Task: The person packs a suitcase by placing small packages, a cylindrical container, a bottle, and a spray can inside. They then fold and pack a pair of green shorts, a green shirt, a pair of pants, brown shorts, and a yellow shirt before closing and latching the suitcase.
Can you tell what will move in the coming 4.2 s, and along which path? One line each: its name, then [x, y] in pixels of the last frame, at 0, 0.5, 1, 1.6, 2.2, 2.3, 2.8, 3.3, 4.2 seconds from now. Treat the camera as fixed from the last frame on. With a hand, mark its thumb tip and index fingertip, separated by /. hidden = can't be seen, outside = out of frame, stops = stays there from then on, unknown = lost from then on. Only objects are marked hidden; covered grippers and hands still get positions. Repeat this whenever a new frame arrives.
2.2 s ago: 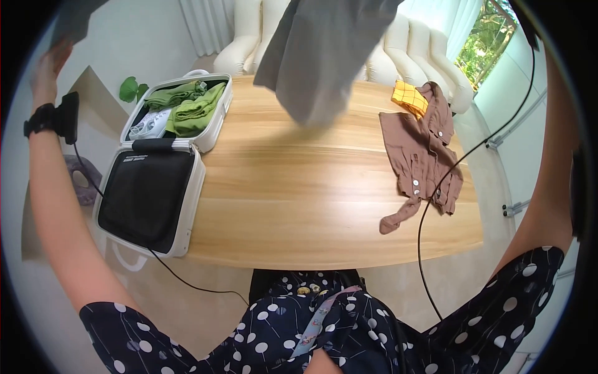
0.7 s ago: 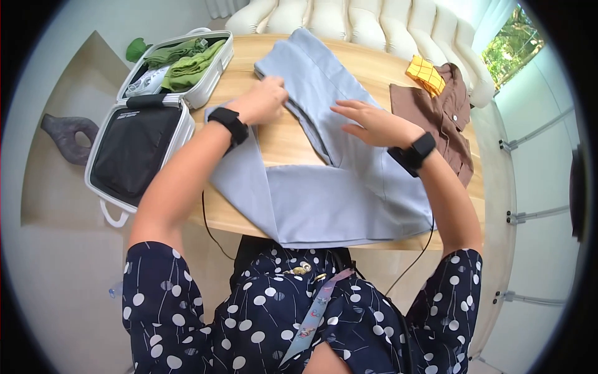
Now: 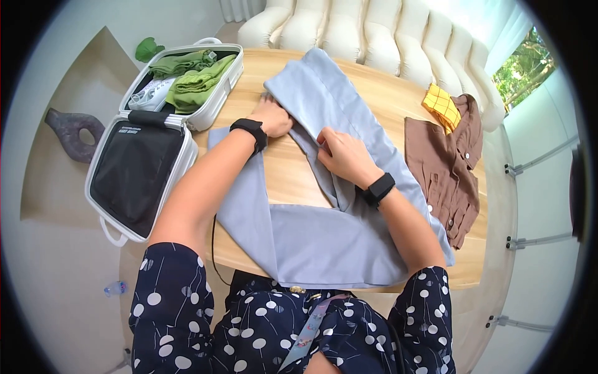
light blue-grey pants: [360, 192] [362, 196] [363, 198] [362, 193] [357, 194] [356, 194] [352, 200] [344, 221] [378, 214]
left hand: [286, 119]/[285, 104] [312, 91]/[307, 85] [335, 96]/[331, 82] [314, 56]/[314, 66] [295, 70]/[297, 49] [327, 85]/[337, 62] [295, 89]/[292, 73] [251, 172]/[270, 174] [170, 20]/[190, 4]
right hand: [321, 150]/[325, 141] [329, 140]/[332, 134] [331, 136]/[335, 131] [324, 145]/[326, 138] [323, 150]/[320, 139] [321, 152]/[318, 135] [317, 169]/[314, 140] [353, 197]/[355, 185] [407, 263]/[407, 258]

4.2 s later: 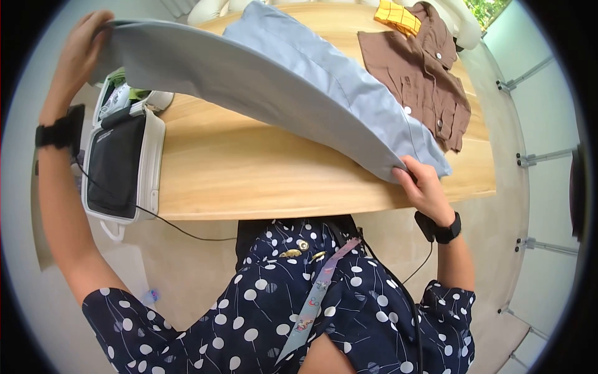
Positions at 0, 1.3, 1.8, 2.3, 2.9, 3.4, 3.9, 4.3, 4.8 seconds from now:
light blue-grey pants: [313, 103] [322, 86] [325, 76] [254, 42] [257, 63] [253, 62] [235, 39] [210, 53] [188, 14]
left hand: [97, 34]/[107, 16] [323, 146]/[335, 101] [308, 126]/[313, 82] [254, 62]/[271, 66] [244, 90]/[251, 91] [246, 120]/[247, 91] [189, 36]/[199, 25] outside [109, 56]/[112, 31]
right hand: [396, 172]/[395, 167] [424, 173]/[438, 147] [471, 48]/[447, 29] outside [305, 41]/[309, 36] [316, 71]/[329, 81] [284, 61]/[276, 32] outside outside

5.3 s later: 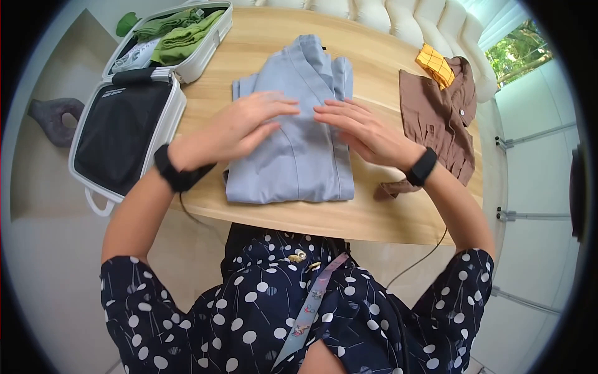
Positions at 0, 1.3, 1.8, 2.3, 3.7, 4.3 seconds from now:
light blue-grey pants: [294, 136] [297, 85] [298, 80] [293, 80] [202, 87] [143, 33]
left hand: [270, 130]/[288, 116] [240, 70]/[250, 78] [297, 119]/[313, 72] [290, 118]/[306, 77] [215, 95]/[237, 79] [100, 30]/[122, 26]
right hand: [341, 136]/[320, 119] [340, 120]/[333, 111] [337, 83]/[350, 45] [334, 90]/[327, 71] [320, 85]/[265, 99] [192, 17]/[195, 16]

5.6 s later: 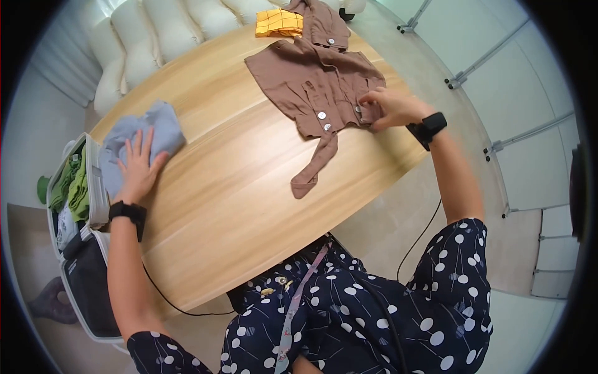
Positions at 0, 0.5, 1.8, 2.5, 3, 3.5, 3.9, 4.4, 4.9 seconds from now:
light blue-grey pants: [145, 145] [62, 218] stops
brown shorts with straps and buttons: [316, 89] [301, 108] [256, 171] stops
brown shorts with straps and buttons: [322, 23] [322, 23] [337, 4] [222, 59] [162, 88] [171, 91] [176, 92] [117, 118] [117, 127]
left hand: [164, 159]/[151, 130] [270, 158]/[275, 142] [213, 216]/[204, 206] [95, 69]/[113, 62] [37, 85]/[59, 65] [35, 94]/[57, 75] [36, 85]/[62, 73] unknown
right hand: [377, 124]/[364, 102] [350, 163]/[331, 145] outside outside outside outside outside unknown

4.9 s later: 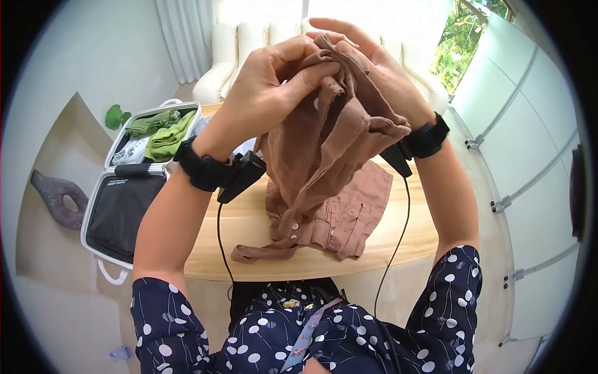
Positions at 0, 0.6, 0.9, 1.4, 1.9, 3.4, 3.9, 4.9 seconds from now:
brown shorts with straps and buttons: [322, 131] [298, 151] [302, 149] [315, 128] [305, 200] [296, 182] [295, 172] [263, 194]
left hand: [330, 71]/[334, 70] [307, 81]/[309, 76] [313, 84]/[311, 83] [290, 106]/[285, 102] [274, 215]/[283, 209] [276, 197]/[271, 208] [286, 185]/[300, 204] [213, 169]/[243, 158]
right hand: [340, 38]/[317, 23] [321, 104]/[323, 69] [313, 87]/[320, 73] [333, 54]/[353, 39] [344, 234]/[344, 227] [323, 202]/[308, 183] [321, 166]/[310, 163] [319, 141]/[281, 162]

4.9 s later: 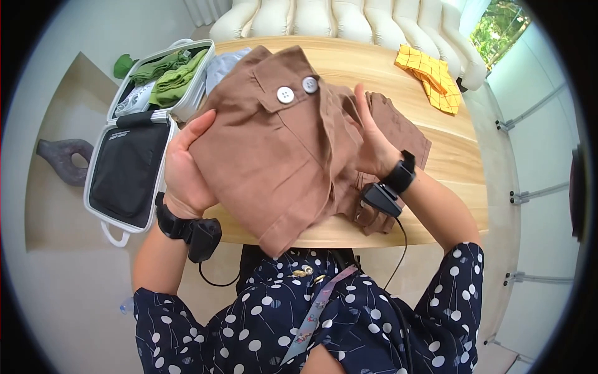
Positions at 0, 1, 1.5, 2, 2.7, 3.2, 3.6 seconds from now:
brown shorts with straps and buttons: [276, 150] [216, 153] [237, 154] [245, 128] [252, 113] [179, 101] [199, 132]
left hand: [206, 117]/[250, 101] [153, 115]/[189, 102] [163, 92]/[205, 84] [204, 126]/[231, 123] [210, 108]/[232, 103] [173, 131]/[207, 111] [167, 143]/[188, 131]
right hand: [360, 87]/[305, 106] [331, 92]/[339, 78] [296, 108]/[261, 117] [303, 94]/[278, 114] [291, 73]/[276, 79] [214, 50]/[196, 58] [227, 115]/[223, 115]

